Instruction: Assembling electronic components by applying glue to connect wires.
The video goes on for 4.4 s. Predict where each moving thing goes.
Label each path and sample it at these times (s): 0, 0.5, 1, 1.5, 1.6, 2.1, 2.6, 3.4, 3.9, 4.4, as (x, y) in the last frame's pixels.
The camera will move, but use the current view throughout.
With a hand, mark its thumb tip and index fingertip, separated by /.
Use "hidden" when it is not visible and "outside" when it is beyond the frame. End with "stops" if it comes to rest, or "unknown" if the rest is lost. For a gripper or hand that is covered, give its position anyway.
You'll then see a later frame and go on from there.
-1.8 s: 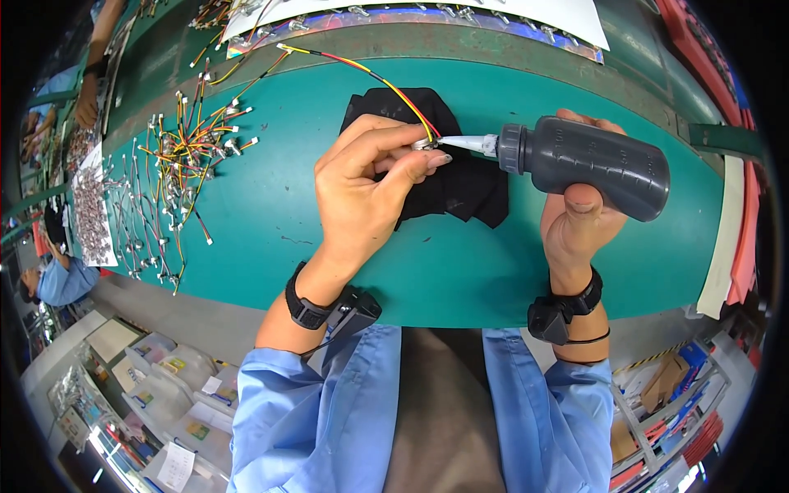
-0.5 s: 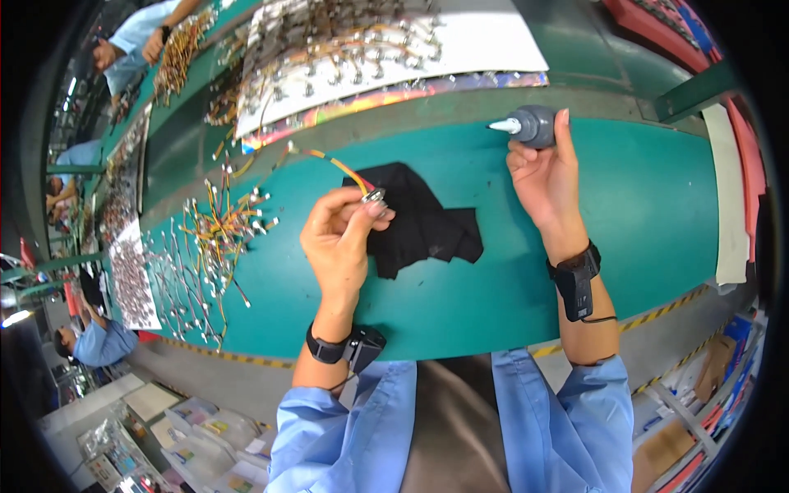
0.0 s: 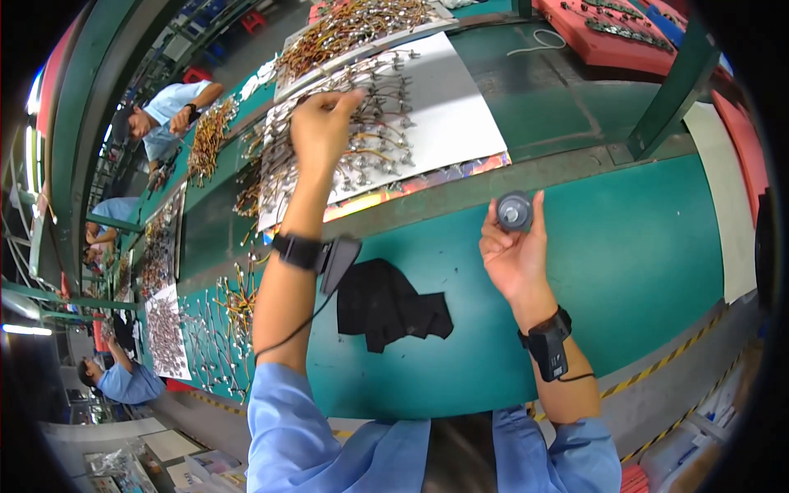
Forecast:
dark gray glue bottle: (514, 212) (505, 216) (498, 230) (514, 228) (512, 229) (505, 224) (524, 234) (468, 256) (436, 301) hidden
potentiometer with yellow and red wires: (349, 101) (400, 57) hidden hidden hidden hidden hidden hidden hidden hidden
potentiometer with yellow and red wires: hidden hidden hidden hidden hidden hidden (238, 348) (283, 293) (335, 276) (336, 278)
left hand: (361, 96)/(346, 105) (417, 56)/(395, 61) (330, 70)/(316, 72) (298, 364)/(294, 353) (275, 388)/(271, 381) (232, 363)/(225, 359) (244, 353)/(237, 349) (300, 314)/(299, 300) (363, 313)/(359, 300) (367, 316)/(363, 303)
right hand: (542, 196)/(502, 203) (537, 196)/(492, 203) (528, 210)/(485, 221) (533, 213)/(491, 225) (532, 216)/(492, 224) (524, 212)/(487, 217) (542, 219)/(505, 222) (495, 247)/(463, 234) (431, 331)/(449, 259) unknown

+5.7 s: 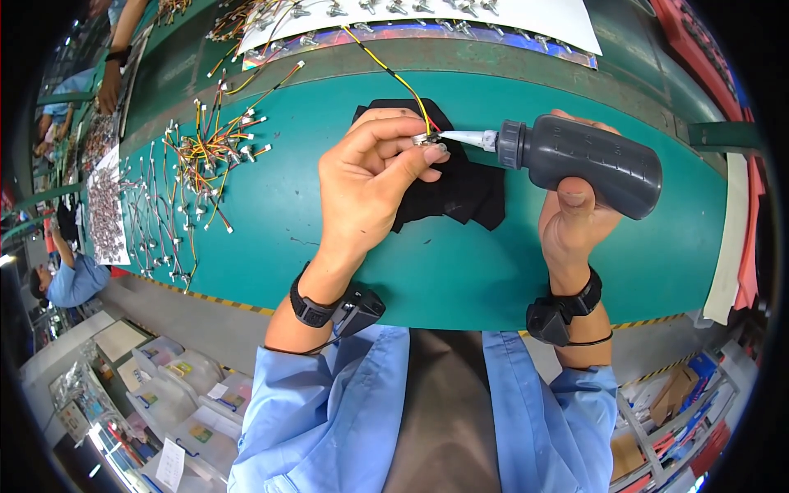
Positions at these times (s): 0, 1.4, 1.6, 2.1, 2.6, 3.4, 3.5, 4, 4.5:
dark gray glue bottle: (577, 159) (602, 103) (605, 94) (595, 97) (589, 112) (605, 118) stops
potentiometer with yellow and red wires: (399, 80) outside outside outside hidden hidden hidden hidden hidden
potentiometer with yellow and red wires: hidden hidden hidden hidden hidden hidden hidden (181, 204) (116, 210)
left hand: (428, 151)/(427, 129) outside outside outside outside (192, 230)/(186, 220) (193, 228)/(188, 218) (188, 214)/(180, 206) (113, 232)/(117, 222)
right hand: (563, 190)/(600, 118) (633, 108)/(603, 93) (633, 99)/(605, 85) (624, 101)/(593, 85) (625, 115)/(586, 101) (634, 119)/(589, 102) stops

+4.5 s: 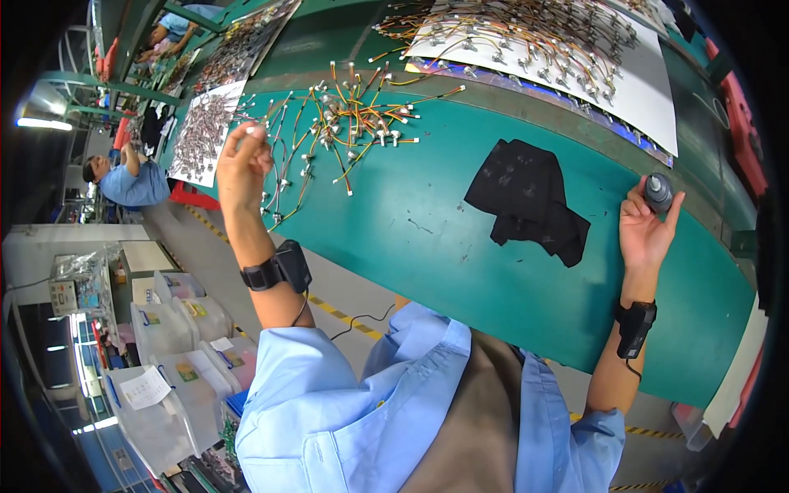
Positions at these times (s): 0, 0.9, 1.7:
dark gray glue bottle: (658, 192) (628, 195) hidden
potentiometer with yellow and red wires: (270, 118) (537, 130) (539, 136)
left hand: (259, 132)/(264, 128) (530, 174)/(534, 163) (534, 183)/(533, 169)
right hand: (679, 195)/(648, 179) (648, 206)/(636, 170) unknown

